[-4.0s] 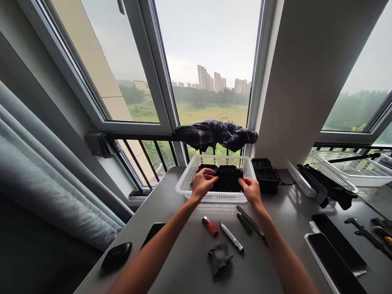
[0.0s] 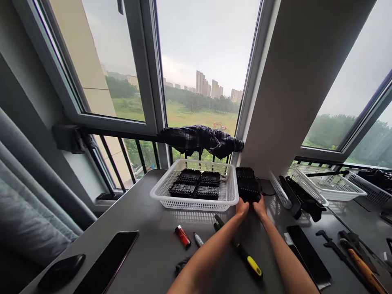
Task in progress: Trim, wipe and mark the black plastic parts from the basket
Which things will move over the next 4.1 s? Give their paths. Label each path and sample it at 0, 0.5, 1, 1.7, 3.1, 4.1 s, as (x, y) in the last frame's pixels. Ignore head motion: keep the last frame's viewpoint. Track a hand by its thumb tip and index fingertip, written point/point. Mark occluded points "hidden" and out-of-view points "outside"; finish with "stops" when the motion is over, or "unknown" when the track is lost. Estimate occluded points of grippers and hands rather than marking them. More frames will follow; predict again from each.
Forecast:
stack of black plastic plates: (249, 190) (251, 199) (254, 218) stops
black plastic plate: (248, 185) (251, 194) (254, 212) (258, 215) (208, 184) (216, 186)
green lighter: (217, 228) (217, 228) (217, 228) (217, 228) (224, 211) (208, 199)
right hand: (256, 203)/(259, 192) (260, 212)/(257, 201) (274, 215)/(269, 211) (271, 220)/(273, 215) (216, 217)/(216, 217) (211, 190)/(208, 205)

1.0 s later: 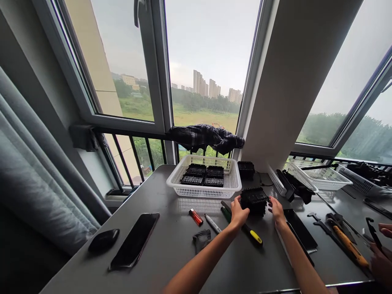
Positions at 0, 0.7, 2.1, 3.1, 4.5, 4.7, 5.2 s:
black plastic plate: (254, 196) (257, 196) (217, 170) (223, 173) (223, 174) (222, 173) (220, 173)
green lighter: (226, 214) (226, 214) (231, 191) (218, 183) (221, 182) (224, 182) (234, 178)
left hand: (248, 212)/(240, 197) (252, 200)/(248, 195) (208, 174)/(208, 171) (213, 178)/(215, 175) (211, 180)/(214, 176) (211, 177)/(212, 175) (208, 175)/(208, 174)
right hand: (270, 199)/(266, 197) (268, 200)/(269, 197) (225, 194)/(225, 195) (220, 174)/(218, 185) (224, 176)/(223, 184) (226, 175)/(226, 183) (236, 173)/(235, 180)

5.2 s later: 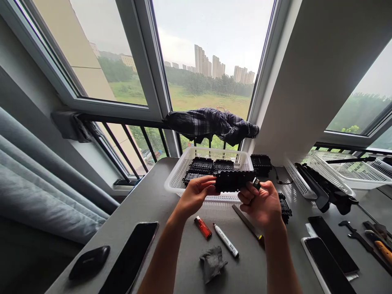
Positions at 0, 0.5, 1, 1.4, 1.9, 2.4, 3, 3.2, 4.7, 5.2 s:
black plastic plate: (235, 181) (243, 184) (227, 165) (238, 174) (240, 187) (231, 183) (237, 182) (237, 182) (223, 170) (226, 173)
green lighter: (254, 188) (234, 197) (259, 190) (265, 187) (267, 188) (255, 191) (234, 196) (237, 196) (247, 186) (256, 184)
left hand: (219, 187)/(218, 181) (223, 191)/(227, 186) (217, 179)/(214, 170) (226, 185)/(219, 168) (231, 187)/(226, 181) (224, 184)/(217, 180) (225, 189)/(222, 187) (224, 189)/(223, 188) (216, 176)/(208, 177) (221, 177)/(211, 171)
right hand: (260, 184)/(259, 195) (239, 190)/(238, 203) (250, 183)/(255, 190) (253, 178)/(262, 186) (251, 179)/(260, 190) (253, 182)/(249, 192) (236, 189)/(236, 199) (239, 188)/(238, 199) (234, 185)/(243, 191) (238, 182)/(249, 184)

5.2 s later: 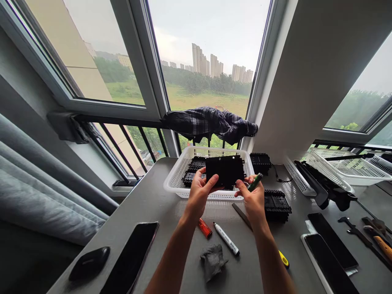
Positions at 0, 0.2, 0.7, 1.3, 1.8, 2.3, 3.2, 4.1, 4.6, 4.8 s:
black plastic plate: (225, 171) (231, 174) (227, 172) (240, 182) (238, 181) (232, 179) (228, 173) (235, 180) (230, 179) (233, 178)
green lighter: (255, 182) (263, 182) (248, 189) (228, 200) (233, 195) (249, 187) (244, 193) (264, 183) (257, 187) (237, 194)
left hand: (220, 176)/(210, 169) (223, 179)/(224, 175) (217, 177)/(213, 171) (219, 184)/(225, 179) (218, 183)/(224, 178) (213, 180)/(215, 174) (216, 179)/(214, 173) (226, 183)/(221, 180) (221, 183)/(217, 182) (222, 184)/(219, 184)
right hand: (237, 180)/(248, 182) (245, 178)/(256, 182) unknown

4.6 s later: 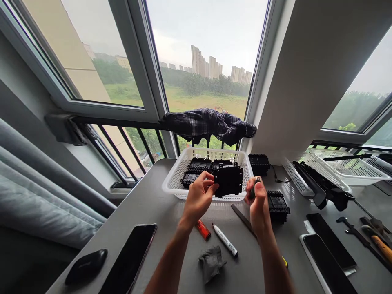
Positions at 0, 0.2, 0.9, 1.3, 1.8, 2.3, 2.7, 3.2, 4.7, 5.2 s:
black plastic plate: (228, 180) (231, 179) (235, 180) (234, 180) (224, 175) (236, 177) (239, 177) (230, 170) (231, 172) (231, 174)
green lighter: (254, 188) (235, 195) (240, 192) (236, 194) (251, 193) (263, 180) (266, 181) hidden (240, 193) (242, 192)
left hand: (219, 184)/(215, 183) (220, 185)/(217, 185) (221, 188)/(220, 187) (221, 188)/(221, 187) (217, 180)/(209, 175) (210, 172)/(216, 173) (226, 186)/(223, 173) (220, 183)/(215, 173) stops
right hand: (252, 182)/(248, 192) (236, 189)/(234, 200) (243, 184)/(241, 193) (239, 184)/(235, 194) (246, 176)/(246, 187) (249, 178)/(258, 184) (250, 177)/(260, 185) unknown

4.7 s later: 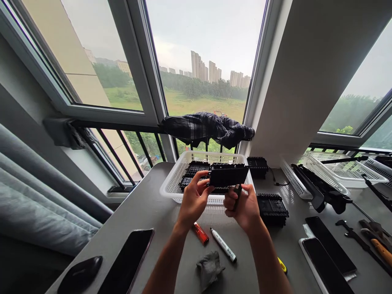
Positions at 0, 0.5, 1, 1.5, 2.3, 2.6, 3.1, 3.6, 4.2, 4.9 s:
black plastic plate: (228, 176) (229, 177) (229, 178) (229, 182) (236, 201) (233, 219) (220, 232) (229, 232) (222, 239) (219, 237)
green lighter: (237, 197) (239, 196) (261, 185) (261, 194) (242, 251) (249, 277) stops
metal file with yellow-black handle: (281, 263) (281, 263) (281, 263) (281, 263) (281, 263) (281, 263) (281, 263) (281, 263) (267, 270) outside
left hand: (215, 186)/(211, 174) (216, 187)/(210, 175) (218, 188)/(211, 176) (218, 192)/(210, 183) (228, 214)/(218, 209) (227, 234)/(222, 235) (229, 249)/(236, 243) (219, 237)/(199, 230) (222, 240)/(214, 235) (218, 239)/(215, 237)
right hand: (240, 185)/(238, 198) (243, 186)/(242, 196) (245, 182)/(252, 181) (256, 192)/(251, 185) (246, 249)/(241, 235) (233, 251)/(235, 224) (239, 250)/(228, 233) (250, 237)/(235, 228) (273, 253)/(270, 242) outside/(283, 293)

